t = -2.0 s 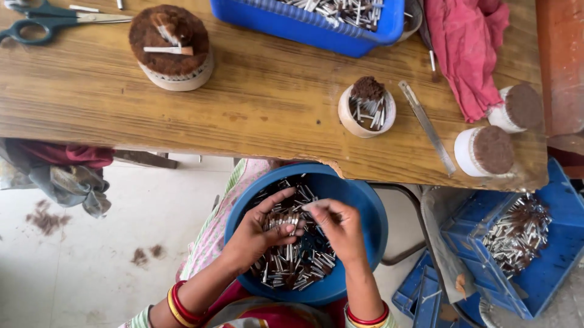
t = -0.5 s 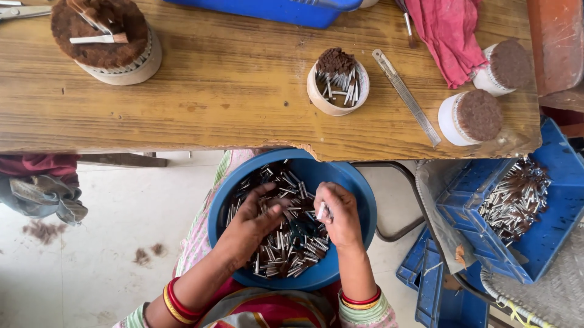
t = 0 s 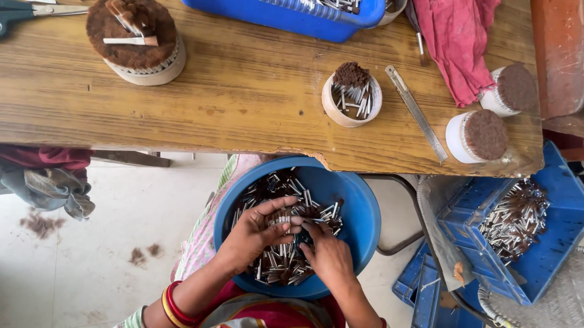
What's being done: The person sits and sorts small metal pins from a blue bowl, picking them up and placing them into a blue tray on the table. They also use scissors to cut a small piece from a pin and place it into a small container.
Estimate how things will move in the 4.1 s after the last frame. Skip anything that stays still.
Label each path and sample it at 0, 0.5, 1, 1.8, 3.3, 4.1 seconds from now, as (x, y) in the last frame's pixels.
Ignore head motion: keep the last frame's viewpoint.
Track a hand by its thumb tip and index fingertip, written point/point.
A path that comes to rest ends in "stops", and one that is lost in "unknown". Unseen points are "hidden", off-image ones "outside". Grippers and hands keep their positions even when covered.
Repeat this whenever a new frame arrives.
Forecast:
small teal-handled scissors: (306, 233) (328, 230) (314, 243) hidden (318, 240) (317, 239)
small bunch of metal pins with brown bristles: (281, 221) (274, 218) (274, 234) (288, 226) (273, 225) (276, 224)
left hand: (286, 224)/(294, 202) (283, 224)/(290, 208) (289, 246)/(301, 202) (294, 237)/(301, 196) (286, 234)/(296, 196) (286, 235)/(297, 198)
right hand: (302, 245)/(303, 220) (339, 256)/(339, 227) (333, 266)/(319, 231) (320, 216)/(315, 223) (335, 265)/(325, 230) (330, 254)/(321, 232)

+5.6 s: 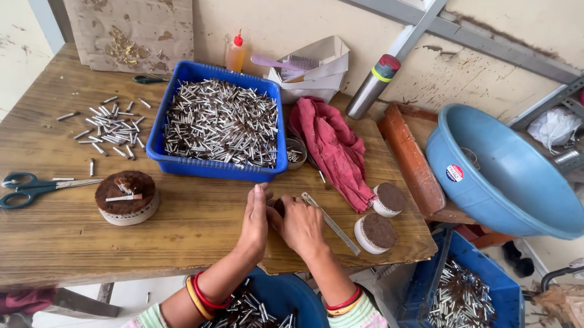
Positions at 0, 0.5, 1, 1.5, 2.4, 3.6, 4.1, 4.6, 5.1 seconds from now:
cream cardboard ring holder: (286, 214) (286, 214) (277, 234) (289, 217) (329, 199) stops
bundle of metal pins with brown bristles: (276, 208) (280, 213) (272, 230) (254, 208) (306, 221) (277, 216) (270, 208) (272, 207) (269, 268)
left hand: (256, 191)/(267, 185) (282, 219)/(265, 175) (285, 229)/(289, 209) (275, 212)/(270, 202) (295, 216)/(293, 211) (287, 214)/(289, 204) (284, 209)/(287, 194) (269, 210)/(273, 203) (285, 272)/(287, 261)
right hand: (270, 208)/(287, 207) (277, 202)/(286, 201) (264, 254)/(256, 204) (274, 243)/(288, 181) (305, 229)/(307, 209) (263, 239)/(270, 180) (289, 204)/(284, 196) (293, 230)/(298, 221) (294, 274)/(296, 269)

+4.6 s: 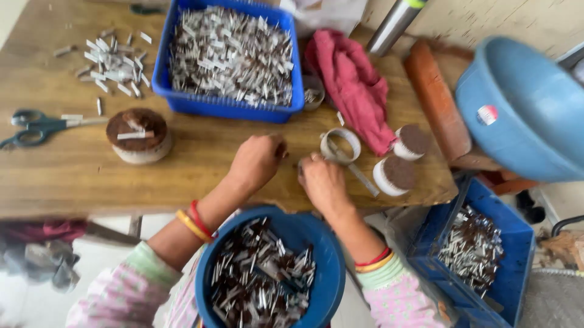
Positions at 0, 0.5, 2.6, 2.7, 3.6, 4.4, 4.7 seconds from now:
bundle of metal pins with brown bristles: (281, 151) (279, 209) hidden hidden (265, 258) (266, 278) (260, 280)
left hand: (279, 154)/(282, 146) (295, 212)/(297, 202) unknown
right hand: (303, 175)/(308, 166) (305, 214)/(306, 210) (288, 239)/(284, 219) (260, 285)/(247, 249) (277, 279)/(273, 281) (253, 299)/(254, 246) (251, 300)/(243, 260)

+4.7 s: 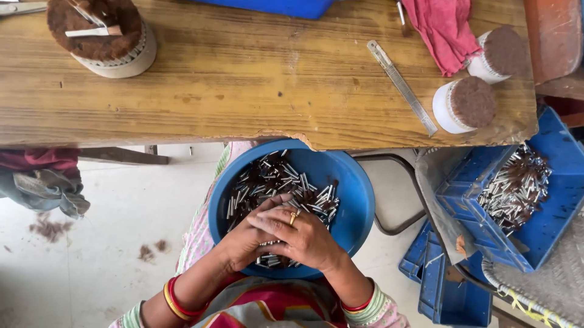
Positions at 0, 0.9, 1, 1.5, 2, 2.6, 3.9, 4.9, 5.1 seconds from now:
small teal-handled scissors: hidden hidden hidden (306, 210) (306, 210) hidden (308, 212) (314, 231) (312, 230)
bundle of metal pins with brown bristles: (272, 235) (270, 216) (267, 213) (275, 218) (274, 220) (272, 220) (263, 219) (256, 220) (256, 220)
left hand: (285, 234)/(287, 195) (286, 222)/(280, 187) (283, 218)/(278, 186) (287, 228)/(289, 189) (289, 228)/(290, 189) (291, 228)/(288, 191) (275, 222)/(281, 200) (278, 228)/(283, 184) (278, 229)/(283, 185)
right hand: (262, 256)/(253, 219) (296, 220)/(293, 210) (296, 224)/(294, 211) (312, 203)/(307, 202) (309, 206)/(305, 207) (301, 205)/(297, 201) (308, 211)/(315, 211) (328, 257)/(322, 222) (328, 257)/(321, 221)

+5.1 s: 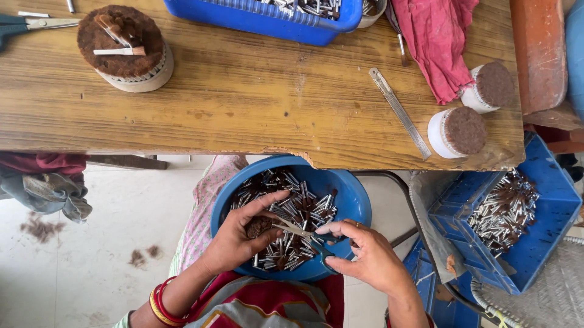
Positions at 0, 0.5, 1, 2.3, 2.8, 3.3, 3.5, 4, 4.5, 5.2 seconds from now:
small teal-handled scissors: (313, 238) hidden hidden hidden (300, 214) (300, 214) (300, 214) hidden hidden hidden
bundle of metal pins with brown bristles: (258, 226) (270, 222) (278, 224) (271, 228) (251, 214) (247, 216) (246, 217) (245, 214) (260, 223) (268, 224)
left hand: (279, 236)/(286, 193) (283, 230)/(283, 191) (288, 235)/(293, 195) (290, 235)/(292, 203) (261, 218)/(267, 195) (259, 216)/(264, 196) (258, 217)/(264, 196) (254, 214)/(258, 191) (275, 232)/(274, 187) (283, 233)/(285, 191)
right hand: (327, 265)/(321, 230) (301, 237)/(298, 222) (317, 212)/(312, 222) (298, 220)/(292, 218) (280, 242)/(283, 238) (296, 233)/(292, 228) (270, 257)/(276, 253) (301, 213)/(297, 200) (289, 221)/(281, 212) (304, 212)/(299, 213)

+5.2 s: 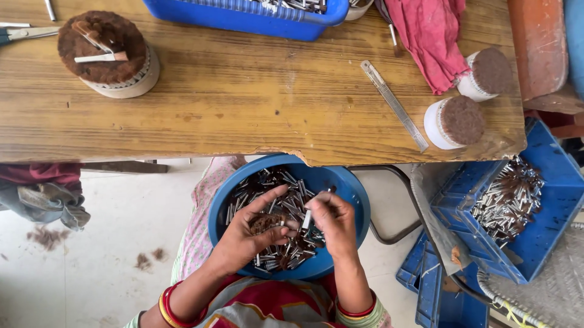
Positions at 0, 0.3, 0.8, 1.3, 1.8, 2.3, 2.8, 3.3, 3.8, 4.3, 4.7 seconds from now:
small teal-handled scissors: hidden hidden hidden hidden hidden (312, 224) (312, 227) (316, 238) (314, 244) hidden hidden
bundle of metal pins with brown bristles: (268, 223) (271, 226) (266, 224) (265, 225) (261, 227) (265, 220) (259, 218) (256, 227) (258, 234) (269, 228) (269, 229)
left hand: (283, 232)/(284, 189) (286, 233)/(288, 191) (284, 228)/(290, 219) (281, 224)/(289, 224) (275, 221)/(286, 221) (278, 224)/(288, 205) (270, 219)/(280, 204) (274, 236)/(285, 196) (273, 247)/(292, 204) (285, 238)/(292, 197) (287, 238)/(294, 200)
right hand: (305, 210)/(300, 212) (307, 212)/(302, 215) (289, 219)/(286, 213) (296, 208)/(292, 207) (290, 211)/(288, 209) (312, 231)/(315, 221) (320, 242)/(320, 219) (329, 267)/(318, 229) (327, 269)/(312, 235) (301, 225)/(296, 217) (309, 218)/(307, 222)

